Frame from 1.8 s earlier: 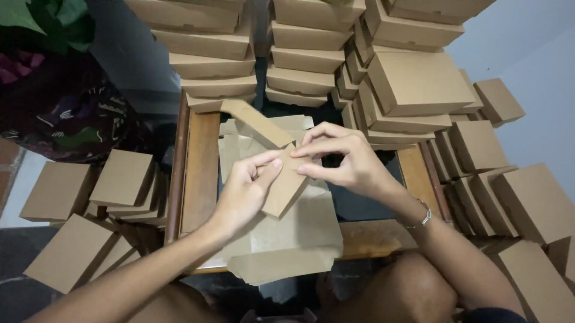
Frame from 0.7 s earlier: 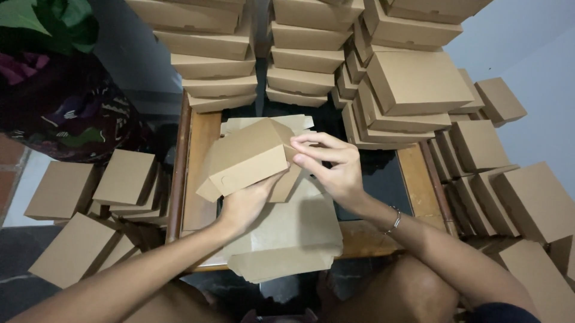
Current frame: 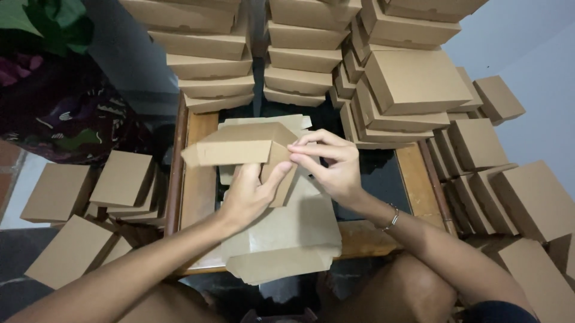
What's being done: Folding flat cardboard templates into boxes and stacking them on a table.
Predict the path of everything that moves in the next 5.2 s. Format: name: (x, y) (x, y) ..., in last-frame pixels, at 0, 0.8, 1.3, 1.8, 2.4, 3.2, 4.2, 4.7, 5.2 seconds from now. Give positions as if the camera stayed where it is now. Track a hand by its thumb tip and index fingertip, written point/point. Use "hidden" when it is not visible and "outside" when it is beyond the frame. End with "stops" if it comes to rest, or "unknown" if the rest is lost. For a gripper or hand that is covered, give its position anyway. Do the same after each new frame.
brown cardboard box, partly folded: (252, 153) (239, 149) (293, 181) (285, 171) (252, 129) (264, 132) (265, 163) (262, 179) (255, 189)
left hand: (289, 163)/(285, 136) (289, 186)/(294, 170) (269, 186)/(272, 183) (286, 193)/(275, 157) (268, 148)/(265, 168) (278, 151)/(274, 166) (263, 143)/(272, 134) (271, 150)/(279, 155) (266, 157)/(267, 169)
right hand: (291, 154)/(290, 148) (321, 130)/(299, 126) (315, 130)/(301, 118) (294, 159)/(295, 127) (280, 172)/(283, 166) (290, 156)/(299, 152) (296, 160)/(300, 143) (293, 172)/(293, 158) (287, 184)/(287, 177)

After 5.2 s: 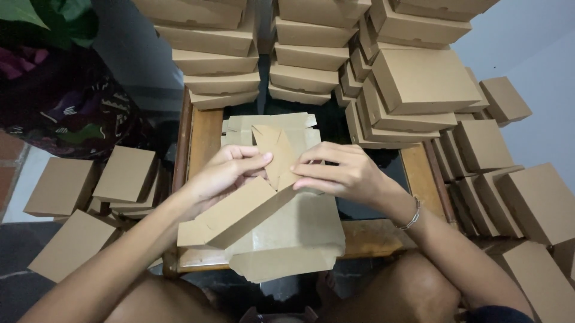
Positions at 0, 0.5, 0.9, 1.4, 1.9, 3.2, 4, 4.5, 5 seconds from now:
brown cardboard box, partly folded: (261, 187) (256, 188) (257, 181) (256, 184) (252, 186) (252, 178) (266, 150) (273, 200) (282, 213)
left hand: (272, 155)/(272, 167) (268, 161)/(272, 175) (266, 157)/(271, 177) (267, 155)/(277, 158) (264, 155)/(268, 165) (271, 156)/(270, 169) (283, 165)/(285, 180) (284, 166)/(296, 137) (269, 172)/(290, 141)
right hand: (293, 182)/(294, 175) (287, 182)/(284, 177) (292, 170)/(286, 173) (287, 177)/(282, 182) (285, 176)/(277, 181) (282, 177)/(282, 149) (297, 158)/(300, 154) (292, 163)/(295, 134) (300, 149)/(286, 148)

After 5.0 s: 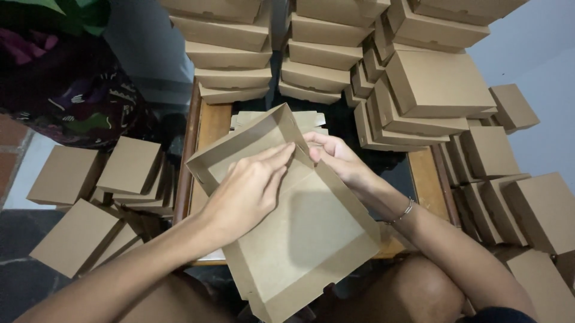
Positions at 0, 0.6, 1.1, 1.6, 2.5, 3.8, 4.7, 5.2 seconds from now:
brown cardboard box, partly folded: (287, 211) (271, 170) (276, 163) (322, 187) (293, 139) (291, 141) (290, 143) (272, 144)
left hand: (278, 169)/(300, 139) (289, 140)/(284, 155) (288, 151)/(276, 167) (346, 249)/(340, 245) (255, 171)/(261, 170) (253, 132)/(211, 107) (275, 128)/(273, 116) (281, 139)/(281, 145)
right hand: (308, 147)/(293, 145) (301, 157)/(299, 147) (321, 159)/(312, 138) (377, 102)/(322, 114) (340, 125)/(333, 119) (341, 99)/(342, 96) (307, 127)/(312, 121) (310, 145)/(310, 136)

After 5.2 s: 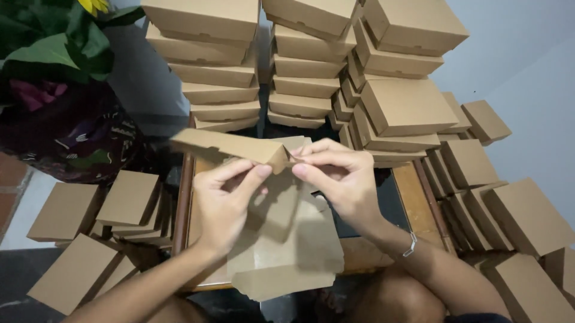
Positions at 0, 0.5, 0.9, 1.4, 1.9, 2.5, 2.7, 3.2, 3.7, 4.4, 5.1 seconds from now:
brown cardboard box, partly folded: (261, 170) (248, 173) (247, 175) (248, 175) (248, 176) (248, 175) (248, 175) (245, 178) (244, 173) (255, 167) (238, 152)
left hand: (269, 166)/(269, 171) (269, 164)/(270, 162) (271, 168)/(271, 163) (270, 170)/(272, 164) (270, 172)/(272, 166) (276, 180)/(276, 175) (275, 178)/(277, 170) (280, 183)/(277, 172) (287, 185)/(282, 189) (270, 161)/(270, 179) (288, 195)/(293, 197)
right hand: (294, 169)/(294, 162) (291, 170)/(290, 168) (289, 169)/(291, 163) (288, 171)/(291, 163) (287, 171)/(290, 163) (286, 182)/(289, 174) (291, 177)/(295, 166) (283, 185)/(290, 179) (288, 174)/(286, 174) (283, 185)/(277, 193) (317, 156)/(312, 156)

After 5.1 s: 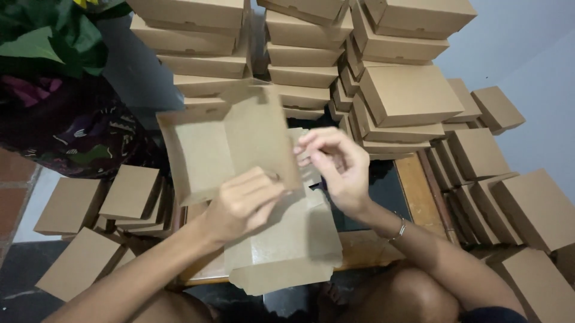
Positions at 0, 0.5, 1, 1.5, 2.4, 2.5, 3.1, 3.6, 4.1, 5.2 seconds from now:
brown cardboard box, partly folded: (232, 145) (243, 160) (236, 147) (233, 153) (271, 170) (273, 165) (265, 161) (264, 179) (232, 154) (252, 157)
left hand: (284, 190)/(289, 192) (289, 202)/(284, 204) (281, 181)/(279, 181) (278, 182)/(274, 172) (289, 192)/(286, 178) (282, 185)/(281, 180) (294, 179)/(285, 173) (293, 179)/(275, 166) (209, 137)/(223, 143) (300, 185)/(303, 182)
right hand: (313, 149)/(308, 150) (325, 134)/(333, 116) (310, 157)/(317, 143) (315, 160)/(319, 148) (299, 167)/(299, 165) (301, 168)/(302, 163) (291, 181)/(292, 153) (296, 166)/(290, 157) (258, 225)/(270, 178) (292, 177)/(301, 173)

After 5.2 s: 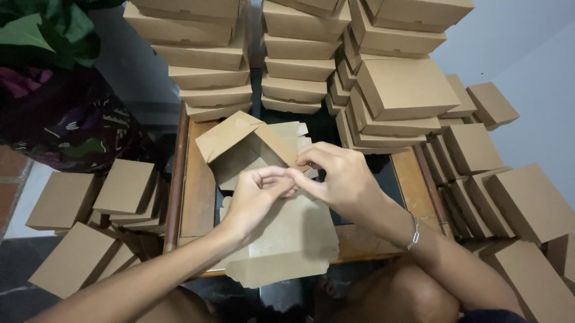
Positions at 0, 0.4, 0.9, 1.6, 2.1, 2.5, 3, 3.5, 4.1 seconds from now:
brown cardboard box, partly folded: (250, 151) (244, 162) (241, 164) (240, 163) (237, 163) (238, 160) (237, 159) (235, 161) (250, 157)
left hand: (298, 179)/(301, 176) (300, 177)/(302, 172) (298, 176)/(298, 169) (301, 182)/(301, 171) (297, 179)/(296, 168) (296, 179)/(297, 167) (285, 168)/(287, 161) (288, 167)/(289, 175) (316, 228)/(320, 186)
right hand: (291, 170)/(299, 167) (303, 160)/(295, 163) (302, 163)/(295, 164) (303, 165)/(295, 163) (298, 170)/(294, 170) (296, 167)/(293, 172) (293, 180)/(293, 146) (286, 174)/(290, 162) (311, 133)/(315, 138)

